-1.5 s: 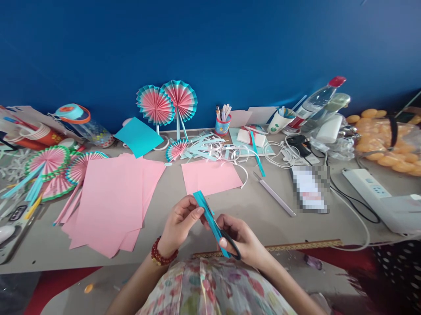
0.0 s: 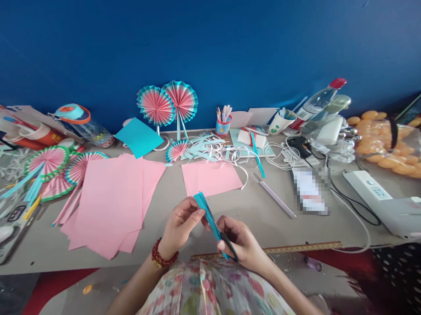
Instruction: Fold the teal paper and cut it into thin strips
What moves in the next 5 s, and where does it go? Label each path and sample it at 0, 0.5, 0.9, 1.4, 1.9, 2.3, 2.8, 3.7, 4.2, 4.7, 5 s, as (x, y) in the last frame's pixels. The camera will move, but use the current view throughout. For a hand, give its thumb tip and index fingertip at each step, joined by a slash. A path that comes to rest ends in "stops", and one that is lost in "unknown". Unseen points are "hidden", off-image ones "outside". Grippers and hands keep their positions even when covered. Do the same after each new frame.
black-handled scissors: (218, 231) (218, 231) (218, 230) (217, 230) (218, 230) (218, 230) (218, 231) (218, 231) (218, 229) (240, 207) (250, 207)
left hand: (203, 210)/(201, 214) (204, 210)/(201, 214) (204, 209)/(202, 214) (204, 209)/(202, 214) (204, 210)/(202, 214) (204, 211)/(202, 214) (204, 211)/(202, 215) (204, 210)/(201, 215) (205, 211)/(202, 215) (197, 205)/(198, 208) (195, 203)/(195, 204)
right hand: (217, 244)/(225, 239) (217, 244)/(226, 240) (215, 242)/(225, 240) (214, 243)/(225, 240) (213, 243)/(226, 240) (213, 242)/(226, 240) (216, 244)/(225, 241) (215, 243)/(226, 241) (215, 240)/(227, 239) (233, 216)/(247, 219) (249, 215)/(262, 216)

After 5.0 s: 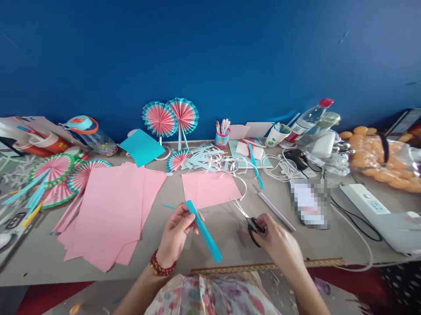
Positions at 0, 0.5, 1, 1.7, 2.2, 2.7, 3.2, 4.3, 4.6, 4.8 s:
folded teal paper strip: (204, 231) (202, 232) (200, 227) (201, 230) (199, 223) (199, 223) (201, 223) (200, 235) stops
pale lilac craft knife: (274, 209) (274, 209) (274, 209) (274, 209) (274, 209) (274, 209) (268, 202) (244, 240) stops
left hand: (194, 214)/(194, 215) (189, 217)/(192, 213) (191, 220)/(196, 215) (181, 227)/(178, 233) (178, 206)/(178, 212) (210, 163)/(213, 151) (199, 227)/(201, 217) (194, 229)/(198, 234) (193, 227)/(199, 228) (198, 239)/(205, 230)
right hand: (248, 228)/(260, 229) (247, 228)/(251, 228) (209, 238)/(212, 243) (222, 229)/(220, 230) (229, 227)/(226, 227) (245, 223)/(238, 225) (270, 202)/(270, 204) (247, 247)/(244, 238) (249, 250)/(245, 241) (250, 254)/(246, 244)

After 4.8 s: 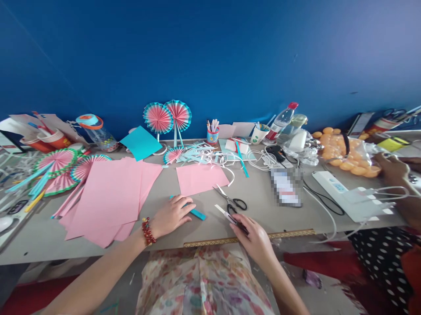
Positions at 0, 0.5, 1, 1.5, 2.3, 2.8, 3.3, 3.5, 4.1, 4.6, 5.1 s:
folded teal paper strip: (191, 210) (193, 222) (204, 220) (205, 218) (201, 215) (203, 212) (202, 213) (201, 214) (199, 213) stops
pale lilac craft knife: (229, 216) (229, 217) (224, 215) (225, 214) (222, 209) stops
left hand: (191, 216)/(197, 209) (191, 219)/(197, 219) (200, 223)/(205, 220) (200, 220)/(208, 219) (201, 216)/(202, 216) (201, 214)/(202, 213) (198, 215)/(200, 211) (196, 213)/(201, 211) (202, 219)/(203, 215) (202, 215)/(204, 216) (200, 215)/(203, 216)
right hand: (235, 224)/(232, 218) (234, 223)/(230, 218) (211, 223)/(212, 218) (211, 219)/(210, 212) (209, 215)/(208, 205) (211, 212)/(209, 204) (211, 214)/(211, 209) (212, 214)/(212, 211) (207, 213)/(208, 205) (205, 211)/(208, 209) (206, 212)/(210, 211)

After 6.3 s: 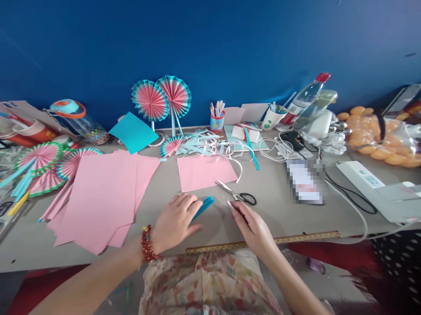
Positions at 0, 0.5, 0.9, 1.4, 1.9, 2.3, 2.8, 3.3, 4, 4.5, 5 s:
pale lilac craft knife: (232, 207) (232, 214) (231, 210) (229, 213) (228, 214) (228, 215) (226, 214) (227, 216) (224, 216) (219, 216) (219, 216)
left hand: (202, 220)/(203, 205) (193, 209)/(203, 208) (201, 213)/(206, 206) (199, 213)/(208, 209) (199, 213)/(208, 208) (199, 212)/(207, 207) (207, 235)/(213, 208) (208, 245)/(213, 210) (208, 246)/(212, 208) (208, 245)/(212, 208) (200, 243)/(205, 207)
right hand: (234, 210)/(229, 207) (244, 220)/(234, 211) (242, 216)/(232, 206) (240, 219)/(230, 208) (240, 219)/(230, 210) (239, 219)/(229, 212) (237, 220)/(227, 211) (239, 220)/(227, 212) (235, 221)/(225, 212) (231, 222)/(221, 213) (229, 220)/(219, 212)

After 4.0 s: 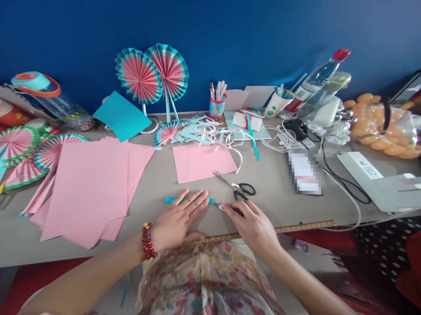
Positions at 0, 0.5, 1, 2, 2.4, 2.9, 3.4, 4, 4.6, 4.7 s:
pale lilac craft knife: (222, 207) (217, 208) (217, 208) (211, 208) (212, 208) (206, 207) (204, 207) (201, 207) stops
left hand: (205, 238)/(210, 200) (205, 237)/(210, 200) (198, 236)/(203, 199) (197, 236)/(202, 199) (197, 235)/(201, 199) (195, 235)/(200, 198) (190, 236)/(194, 198) (190, 236)/(193, 199) (183, 232)/(187, 197) (183, 232)/(186, 197)
right hand: (233, 213)/(223, 204) (229, 213)/(219, 205) (228, 212)/(217, 203) (221, 215)/(214, 205) (220, 215)/(213, 208) (215, 212)/(209, 208) (213, 212)/(207, 208) (211, 214)/(203, 208) (206, 212)/(201, 208) (207, 212)/(201, 208)

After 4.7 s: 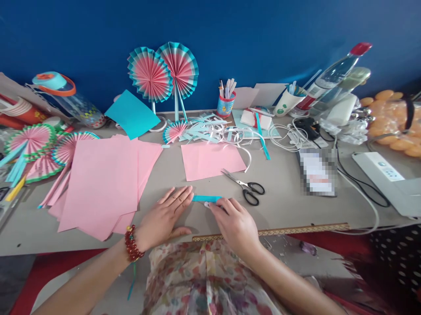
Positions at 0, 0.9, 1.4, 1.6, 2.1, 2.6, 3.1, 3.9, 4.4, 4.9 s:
folded teal paper strip: (198, 199) (198, 199) (198, 199) (198, 199) (198, 199) (198, 199) (198, 199) (198, 191) stops
pale lilac craft knife: (207, 205) (202, 204) (201, 205) (199, 205) (194, 205) (194, 205) (193, 205) (200, 198) (197, 199) (197, 201)
right hand: (216, 210)/(210, 206) (210, 211)/(203, 205) (209, 210)/(203, 205) (207, 209)/(202, 205) (202, 209)/(197, 205) (201, 209)/(197, 206) (202, 210)/(197, 206) (209, 202)/(204, 200) (208, 202)/(202, 202) (205, 203)/(200, 203)

